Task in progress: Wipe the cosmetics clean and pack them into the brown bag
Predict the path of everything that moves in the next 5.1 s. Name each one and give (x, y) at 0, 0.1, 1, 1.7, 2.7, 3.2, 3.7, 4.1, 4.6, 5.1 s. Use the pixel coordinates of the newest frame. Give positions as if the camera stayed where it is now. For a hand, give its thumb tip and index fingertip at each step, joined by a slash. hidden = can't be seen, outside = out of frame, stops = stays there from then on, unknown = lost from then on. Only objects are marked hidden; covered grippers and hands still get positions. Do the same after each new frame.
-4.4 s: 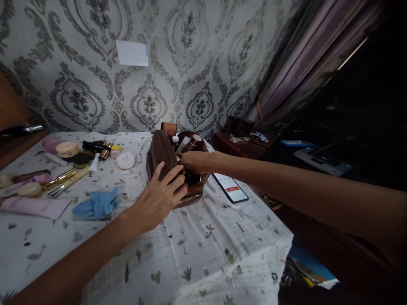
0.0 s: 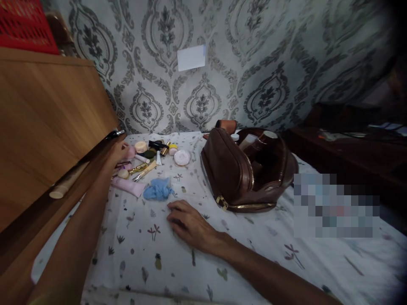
blue cleaning cloth: (158, 190) (158, 190) (158, 190) (158, 190) (164, 184) (176, 187) (165, 176) (174, 188) (171, 188) (170, 189)
round pink container: (129, 152) (128, 154) (137, 165) (173, 174) (187, 190) (189, 198) (179, 198) (187, 194) (186, 188) (189, 187)
left hand: (128, 147)/(128, 146) (130, 149)/(129, 148) (137, 160)/(137, 152) (172, 176)/(172, 167) (175, 187)/(172, 187) (188, 195)/(188, 185) (175, 178)/(175, 177) (191, 206)/(187, 177) (187, 199)/(183, 176) (184, 196)/(180, 173)
right hand: (172, 223)/(166, 223) (172, 223)/(166, 224) (172, 224)/(167, 225) (180, 211)/(173, 202) (186, 199)/(191, 187) (181, 206)/(183, 186) (177, 211)/(181, 190) (189, 185)/(189, 196) (184, 199)/(189, 187) (187, 196)/(191, 179)

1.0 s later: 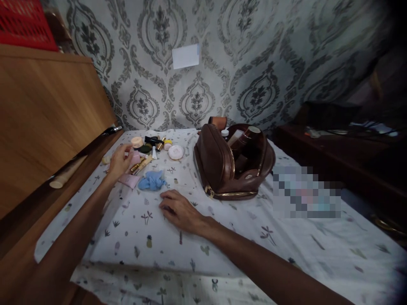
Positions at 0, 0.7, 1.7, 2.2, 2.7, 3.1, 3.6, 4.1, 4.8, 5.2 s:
blue cleaning cloth: (152, 180) (152, 180) (159, 177) (171, 179) (160, 169) (168, 180) (166, 180) (165, 181) (166, 173) (173, 182)
round pink container: (133, 158) (168, 166) (180, 180) (181, 188) (173, 188) (180, 185) (178, 179) (180, 177) (180, 181) (185, 182)
left hand: (133, 153)/(134, 146) (165, 168)/(166, 160) (167, 176)/(165, 177) (178, 183)/(179, 175) (167, 168)/(168, 168) (181, 193)/(178, 168) (178, 188)/(176, 167) (174, 184)/(173, 165) (175, 182)/(171, 161) (178, 185)/(179, 176)
right hand: (163, 210)/(159, 210) (171, 197)/(165, 190) (178, 188)/(182, 178) (173, 194)/(175, 176) (169, 198)/(173, 180) (179, 174)/(180, 185) (174, 186)/(180, 176) (177, 185)/(182, 169) (175, 190)/(180, 176) (176, 189)/(180, 176)

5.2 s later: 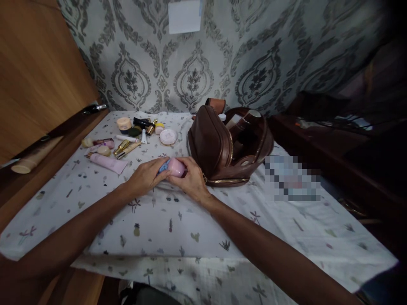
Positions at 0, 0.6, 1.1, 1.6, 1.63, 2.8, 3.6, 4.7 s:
blue cleaning cloth: (163, 168) (158, 161) (163, 168) (162, 167) (161, 167) (149, 166) (227, 197) (217, 191)
round pink container: (177, 168) (170, 173) (174, 171) (176, 166) (175, 166) (170, 172) (257, 129) hidden
left hand: (170, 170)/(170, 162) (164, 166)/(160, 156) (168, 177)/(173, 158) (167, 171)/(169, 161) (167, 171)/(169, 162) (159, 157)/(155, 164) (223, 194)/(237, 172) (214, 194)/(233, 178)
right hand: (167, 175)/(171, 161) (161, 182)/(166, 166) (163, 175)/(167, 170) (167, 167)/(168, 165) (167, 167)/(168, 165) (166, 179)/(170, 163) (257, 131)/(258, 120) (233, 162)/(232, 159)

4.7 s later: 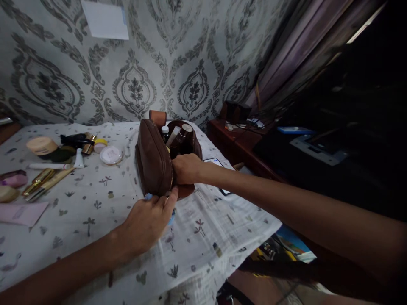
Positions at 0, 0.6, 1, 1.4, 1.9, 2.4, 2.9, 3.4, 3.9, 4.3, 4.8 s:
blue cleaning cloth: (162, 211) (161, 211) (162, 211) (163, 207) (165, 218) (106, 208) (85, 191) (82, 200) stops
black cosmetic tube with silver cap: (73, 141) (73, 141) (73, 141) (73, 141) (73, 141) (73, 141) (73, 141) (73, 141) (73, 141) (77, 144) (86, 143)
left hand: (159, 216)/(176, 193) (159, 215)/(174, 194) (159, 213)/(175, 194) (158, 215)/(175, 193) (161, 216)/(176, 187) (103, 196)/(109, 189) (66, 183)/(76, 180) (60, 144)/(66, 138) (66, 146)/(70, 144) (64, 148)/(69, 142) (80, 147)/(81, 144)
right hand: (174, 177)/(175, 172) (176, 180)/(173, 172) (175, 181)/(173, 174) (183, 189)/(180, 187) (193, 214)/(178, 193) (129, 235)/(117, 234) (96, 207)/(90, 203) (96, 209)/(86, 208) (97, 210)/(85, 209) (95, 210)/(85, 210) (97, 208)/(89, 208)

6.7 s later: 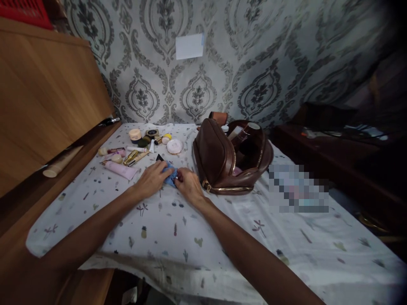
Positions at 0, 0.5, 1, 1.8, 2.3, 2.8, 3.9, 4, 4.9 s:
blue cleaning cloth: (170, 175) (154, 164) (167, 171) (170, 177) (153, 166) (167, 173) (156, 162) stops
black cosmetic tube with silver cap: (165, 165) (168, 167) (171, 173) (163, 166) (167, 169) (167, 166) (168, 166) (166, 165) (162, 160)
left hand: (165, 173)/(172, 171) (149, 163)/(157, 159) (161, 171)/(172, 167) (162, 173)/(171, 167) (148, 166)/(154, 159) (163, 172)/(171, 164) (153, 161)/(159, 154) (149, 158)/(154, 151) (156, 157)/(158, 159)
right hand: (176, 179)/(173, 176) (174, 176)/(173, 178) (175, 176)/(173, 177) (176, 174)/(172, 174) (175, 173)/(172, 172) (176, 170)/(171, 173) (173, 168)/(176, 173) (173, 168)/(176, 172) (165, 173)/(168, 174)

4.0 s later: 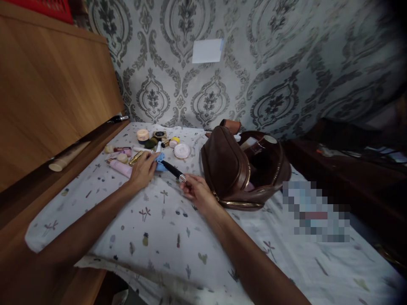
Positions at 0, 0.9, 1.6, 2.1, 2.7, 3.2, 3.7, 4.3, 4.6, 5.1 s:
blue cleaning cloth: (160, 163) (162, 164) (174, 178) (167, 176) (163, 179) (165, 178) (168, 180) (162, 176) (165, 177) (166, 181)
black cosmetic tube with silver cap: (172, 169) (168, 164) (187, 170) (191, 168) (189, 168) stops
left hand: (156, 161)/(161, 154) (164, 161)/(165, 163) (173, 177)/(176, 177) (170, 175)/(173, 164) (167, 166)/(168, 176) (172, 181)/(167, 175) (172, 174)/(170, 177) (163, 177)/(168, 165) (171, 176)/(174, 170) (173, 175)/(171, 178)
right hand: (181, 176)/(183, 180) (173, 180)/(174, 180) (182, 171)/(184, 169) (195, 164)/(195, 165) (190, 166)/(189, 167) (191, 164)/(193, 176) (192, 165)/(193, 175) (195, 163)/(196, 173) stops

